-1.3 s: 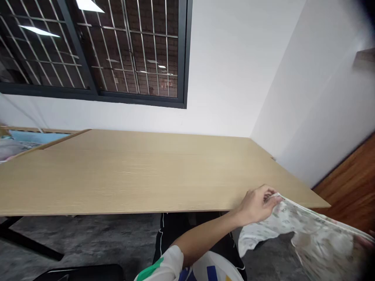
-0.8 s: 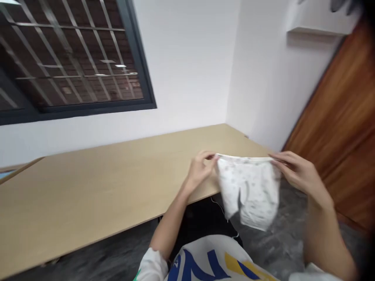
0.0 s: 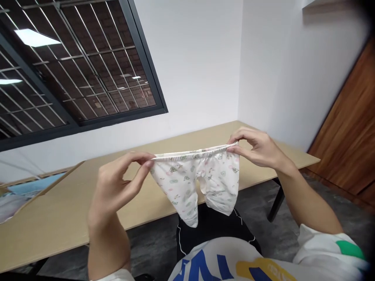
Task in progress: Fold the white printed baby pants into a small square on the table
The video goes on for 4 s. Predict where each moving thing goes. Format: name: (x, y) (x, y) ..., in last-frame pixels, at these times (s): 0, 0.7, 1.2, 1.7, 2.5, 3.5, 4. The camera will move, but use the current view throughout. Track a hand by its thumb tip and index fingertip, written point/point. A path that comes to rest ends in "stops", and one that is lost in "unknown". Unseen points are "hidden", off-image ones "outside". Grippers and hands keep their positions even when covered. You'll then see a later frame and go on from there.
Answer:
white printed baby pants: (198, 176) (172, 193) (185, 173) (186, 172) (189, 176) (187, 173) (186, 174)
left hand: (151, 165)/(154, 160) (112, 188)/(126, 183) (148, 164)/(149, 152) (162, 153)/(163, 150) (177, 164)/(174, 160) (222, 190)/(217, 193) (209, 185)/(209, 194)
right hand: (230, 150)/(228, 146) (205, 159)/(204, 155) (202, 147)/(200, 149) (198, 143)/(193, 141) (199, 155)/(195, 155) unknown

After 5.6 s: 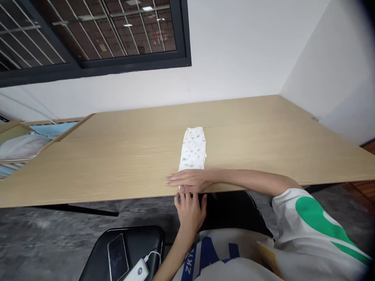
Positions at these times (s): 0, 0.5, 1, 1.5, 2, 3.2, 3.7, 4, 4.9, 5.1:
white printed baby pants: (193, 154) (193, 154) (193, 154) (195, 159) (208, 177) (202, 160) (202, 160) (202, 160) (201, 156) (203, 161)
left hand: (202, 195)/(195, 187) (204, 195)/(197, 182) (200, 194)/(195, 181) (188, 196)/(194, 189) (192, 213)/(201, 206) (213, 185)/(205, 176) (214, 186)/(207, 170) (215, 186)/(206, 169) (193, 171)/(194, 170) (194, 175)/(195, 176)
right hand: (180, 190)/(166, 185) (187, 152)/(181, 145) (189, 137)/(184, 130) (200, 202)/(198, 190) (216, 210)/(214, 208) (186, 180)/(177, 173) (189, 154)/(184, 144) (192, 144)/(190, 135) (208, 179)/(203, 165) (211, 176)/(205, 171)

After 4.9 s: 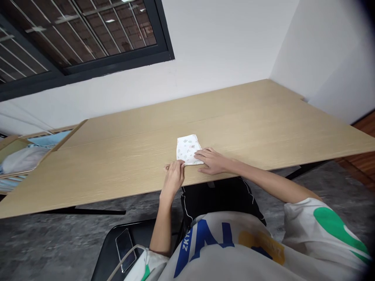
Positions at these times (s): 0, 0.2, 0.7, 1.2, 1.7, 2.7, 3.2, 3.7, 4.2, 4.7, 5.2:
white printed baby pants: (189, 150) (191, 155) (191, 156) (190, 157) (192, 157) (192, 157) (192, 157) (193, 155) (189, 150) (193, 153) (193, 151)
left hand: (183, 165)/(185, 164) (184, 169)/(186, 169) (183, 164)/(182, 166) (182, 162)/(181, 152) (182, 165)/(184, 154) (195, 161)/(186, 150) (195, 161)/(186, 151) (191, 163)/(182, 151) (182, 158)/(181, 153) (191, 161)/(186, 156) (202, 167)/(198, 162)
right hand: (199, 171)/(193, 158) (201, 168)/(196, 164) (199, 153)/(200, 155) (193, 153)/(188, 145) (195, 162)/(192, 147) (196, 163)/(190, 149) (196, 162)/(189, 149) (202, 162)/(192, 146) (196, 146)/(191, 138) (190, 140)/(188, 130) (191, 162)/(184, 154)

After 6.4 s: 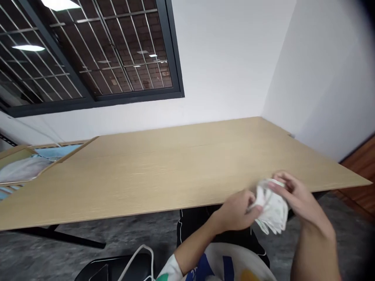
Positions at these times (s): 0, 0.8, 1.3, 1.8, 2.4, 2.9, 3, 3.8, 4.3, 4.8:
white printed baby pants: (271, 206) (311, 227) (306, 222) (241, 188) (203, 173) (200, 174) (200, 173) (199, 170) stops
left hand: (259, 208)/(256, 202) (331, 238)/(325, 221) (289, 190)/(289, 187) (206, 154)/(211, 150) (175, 151)/(182, 152) (185, 156)/(185, 154) (187, 155)/(185, 152) (229, 174)/(223, 177) (236, 193)/(232, 196) (232, 190)/(229, 195)

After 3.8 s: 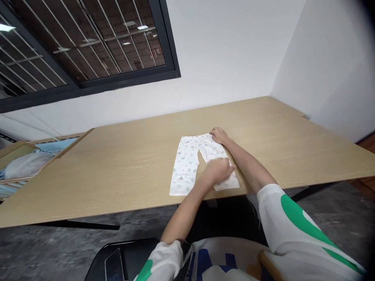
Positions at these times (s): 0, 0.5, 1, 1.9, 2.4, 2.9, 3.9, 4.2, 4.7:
white printed baby pants: (200, 159) (200, 159) (201, 159) (187, 167) (186, 166) (186, 166) (186, 166) (189, 171) (189, 179)
left hand: (233, 165)/(226, 168) (241, 184)/(236, 187) (236, 182)/(232, 186) (171, 192)/(171, 199) (189, 199)/(183, 186) (196, 205)/(192, 190) (192, 207)/(193, 190) (187, 210)/(193, 195) (179, 211)/(184, 205)
right hand: (213, 135)/(209, 135) (212, 133)/(210, 132) (210, 131)/(210, 129) (183, 136)/(181, 132) (165, 166)/(161, 160) (178, 187)/(169, 178) (186, 139)/(183, 132) (185, 159)/(182, 159) (199, 212)/(190, 212)

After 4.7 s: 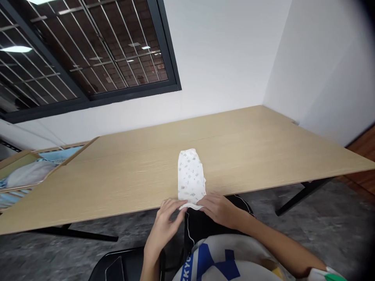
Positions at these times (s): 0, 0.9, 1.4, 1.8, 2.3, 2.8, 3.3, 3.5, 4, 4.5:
white printed baby pants: (192, 178) (191, 170) (190, 170) (190, 170) (190, 170) (190, 170) (198, 181) (201, 188) (200, 178) (200, 175)
left hand: (183, 208)/(188, 202) (200, 193)/(196, 182) (203, 195)/(194, 187) (201, 196)/(197, 186) (201, 196)/(197, 183) (202, 195)/(196, 183) (206, 208)/(198, 195) (202, 220)/(199, 198) (191, 184)/(189, 187) (189, 181)/(185, 177)
right hand: (201, 208)/(193, 209) (193, 155)/(191, 157) (179, 192)/(170, 183) (182, 185)/(175, 179) (183, 167)/(178, 160) (192, 171)/(188, 167) (213, 200)/(202, 190) (217, 200)/(206, 197) (210, 174)/(208, 176) (208, 166)/(209, 162)

